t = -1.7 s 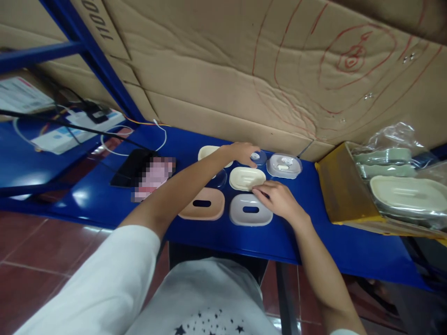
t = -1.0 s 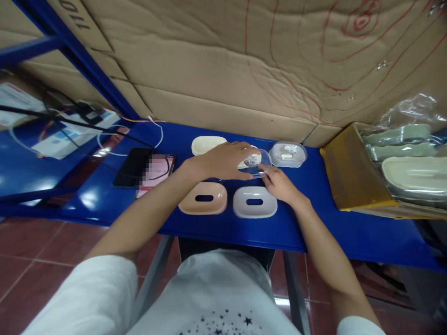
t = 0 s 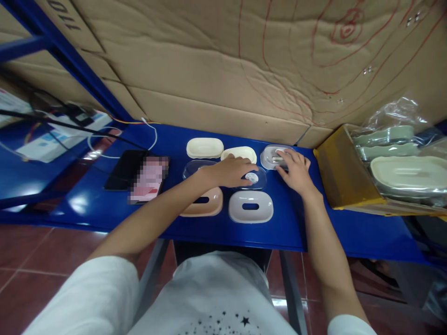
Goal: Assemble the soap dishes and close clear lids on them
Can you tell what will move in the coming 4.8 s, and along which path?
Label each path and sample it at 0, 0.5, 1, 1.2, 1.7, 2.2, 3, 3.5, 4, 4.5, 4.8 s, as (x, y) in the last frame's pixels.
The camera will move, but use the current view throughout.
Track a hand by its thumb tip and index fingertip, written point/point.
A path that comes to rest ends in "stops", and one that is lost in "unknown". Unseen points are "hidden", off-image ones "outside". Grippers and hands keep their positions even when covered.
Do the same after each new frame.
gray slotted soap tray: (277, 158) (276, 161) (276, 161) (276, 161) (276, 161) (282, 159) (269, 146) (296, 184) (293, 223) stops
clear lid with sticker: (278, 154) (278, 157) (295, 167) (288, 185) (285, 188) stops
left hand: (251, 182)/(258, 173) (257, 184)/(264, 175) (257, 223)/(269, 203) (251, 225)/(260, 206) (255, 220)/(258, 203) (272, 183)/(268, 172) (247, 174)/(244, 165) (250, 202)/(253, 185) (241, 223)/(250, 207) (238, 175)/(239, 159) (234, 161)/(232, 152)
right hand: (277, 166)/(277, 152) (276, 168)/(283, 149) (293, 181)/(295, 158) (288, 199)/(295, 173) (276, 174)/(280, 149) (279, 168)/(281, 148) (267, 160)/(267, 136) (295, 202)/(300, 168) (291, 239)/(297, 204) (286, 174)/(282, 170) (287, 165)/(284, 164)

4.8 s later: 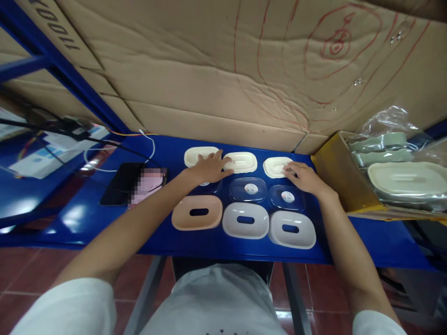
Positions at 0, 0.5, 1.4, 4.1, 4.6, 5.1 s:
cream soap dish base: (279, 167) (276, 165) (276, 165) (271, 162) stops
right hand: (285, 172)/(283, 171) (281, 176)/(276, 170) (283, 177)/(279, 166) (275, 210)/(272, 209) (273, 208)/(272, 207) (273, 206)/(272, 207)

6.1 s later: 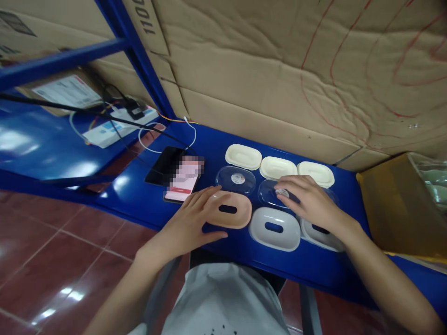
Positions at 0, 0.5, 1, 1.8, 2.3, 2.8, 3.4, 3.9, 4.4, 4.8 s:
peach slotted soap tray: (228, 209) (227, 208) (247, 148) (266, 156) (268, 151) (271, 159) (254, 145) (248, 151) (243, 155) (242, 160)
cream soap dish base: (243, 156) (243, 158) (255, 166) (271, 172) (269, 162) (272, 164) (255, 148) (248, 153) (242, 156) (240, 157)
left hand: (223, 229)/(231, 196) (222, 223)/(218, 189) (247, 164)/(232, 131) (261, 171)/(250, 144) (260, 175)/(257, 150) (261, 180)/(255, 142) (252, 162)/(244, 133) (246, 166)/(241, 139) (236, 171)/(240, 141) (238, 173)/(243, 145)
right hand: (280, 196)/(274, 189) (254, 173)/(252, 150) (254, 170)/(260, 137) (278, 168)/(282, 138) (288, 152)/(278, 142) (290, 154)/(285, 149) (272, 142)/(267, 147) (256, 190)/(250, 176) (239, 198)/(230, 178) (261, 209)/(249, 189)

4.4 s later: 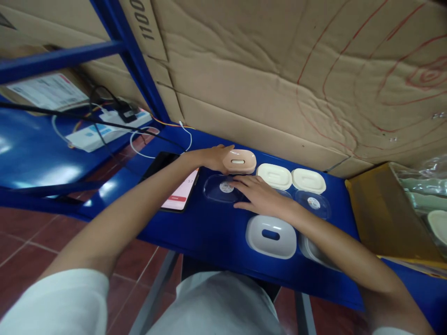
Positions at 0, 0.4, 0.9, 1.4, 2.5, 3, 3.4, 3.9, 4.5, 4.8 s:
peach slotted soap tray: (239, 161) (238, 166) (238, 166) (238, 166) (233, 211) (232, 212) (232, 212) (234, 189) stops
gray slotted soap tray: (271, 236) (271, 236) (271, 236) (271, 236) (271, 236) (271, 236) (271, 236) (271, 236) (271, 236) (281, 225)
cream soap dish base: (275, 176) (275, 176) (275, 176) (275, 176) (275, 176) (275, 176) (275, 176) (275, 176) (274, 165) (275, 166)
clear lid with sticker: (223, 189) (223, 189) (228, 189) (246, 154) (231, 198) (232, 204) (232, 207) (235, 186) stops
left hand: (233, 177)/(236, 147) (235, 180)/(240, 152) (232, 208)/(239, 178) (246, 172)/(245, 142) (232, 228)/(234, 190) (234, 233)/(232, 195) (232, 231)/(232, 196) (233, 211)/(238, 185) (274, 242)/(279, 210) (276, 245)/(279, 209)
right hand: (236, 204)/(227, 184) (259, 216)/(247, 196) (292, 234)/(285, 226) (297, 237)/(288, 234) (264, 232)/(259, 214) (247, 231)/(247, 210) (246, 230)/(246, 211) (277, 214)/(274, 193) (279, 179)/(278, 156) (278, 179)/(279, 155)

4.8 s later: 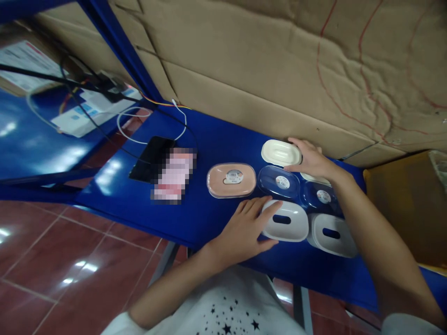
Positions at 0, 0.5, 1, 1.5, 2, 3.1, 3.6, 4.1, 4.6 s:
gray slotted soap tray: (284, 221) (259, 219) (253, 232) (260, 235) (260, 228) stops
cream soap dish base: (281, 154) (261, 216) (254, 230) (260, 234) (260, 228) stops
left hand: (276, 241)/(282, 204) (247, 252)/(235, 202) (241, 256)/(240, 218) (249, 255)/(254, 220) (248, 246)/(254, 213) (251, 246)/(255, 209) (254, 245)/(256, 205) (250, 245)/(257, 212) (249, 244)/(258, 213)
right hand: (283, 168)/(287, 140) (283, 229)/(296, 190) (267, 258)/(295, 212) (270, 257)/(292, 217) (270, 249)/(286, 212) (274, 247)/(284, 212) (274, 243)/(283, 209) (270, 247)/(280, 214) (268, 249)/(267, 227)

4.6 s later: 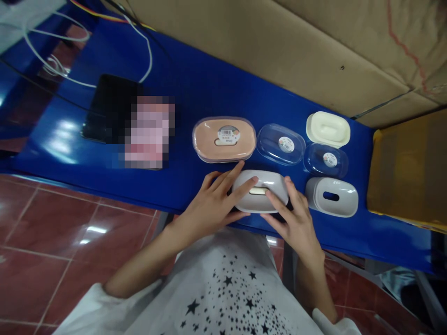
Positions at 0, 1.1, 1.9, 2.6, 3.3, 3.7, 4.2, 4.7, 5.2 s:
peach slotted soap tray: (224, 140) (224, 140) (224, 140) (235, 93) stops
gray slotted soap tray: (260, 192) (260, 190) (274, 178) (290, 116) stops
gray slotted soap tray: (334, 197) (334, 197) (334, 197) (334, 197) (285, 187) (286, 190) (263, 186) (253, 173) (261, 171)
cream soap dish base: (259, 192) (260, 190) (272, 178) (289, 119) stops
cream soap dish base: (328, 129) (328, 129) (328, 129) (328, 129) (328, 129) (328, 129) (330, 129) (312, 159) (271, 190)
clear lid with sticker: (225, 137) (225, 137) (225, 137) (237, 86) stops
clear lid with sticker: (281, 145) (263, 190) (277, 176) (292, 111) stops
clear lid with sticker: (326, 160) (326, 160) (326, 160) (326, 160) (326, 160) (325, 166) (348, 205) stops
left hand: (247, 210)/(258, 179) (247, 209)/(245, 164) (236, 195)/(249, 174) (236, 125)/(249, 104) (259, 211)/(275, 183) (266, 199)/(273, 187) (250, 202)/(262, 177) (247, 196)/(242, 154) (256, 193)/(256, 156)
right hand: (267, 214)/(268, 193) (273, 216)/(280, 173) (281, 199)/(285, 161) (333, 158)/(337, 127) (320, 188)/(335, 162) (314, 186)/(325, 160) (339, 151)/(338, 137) (310, 179)/(300, 172) (296, 202)/(296, 181)

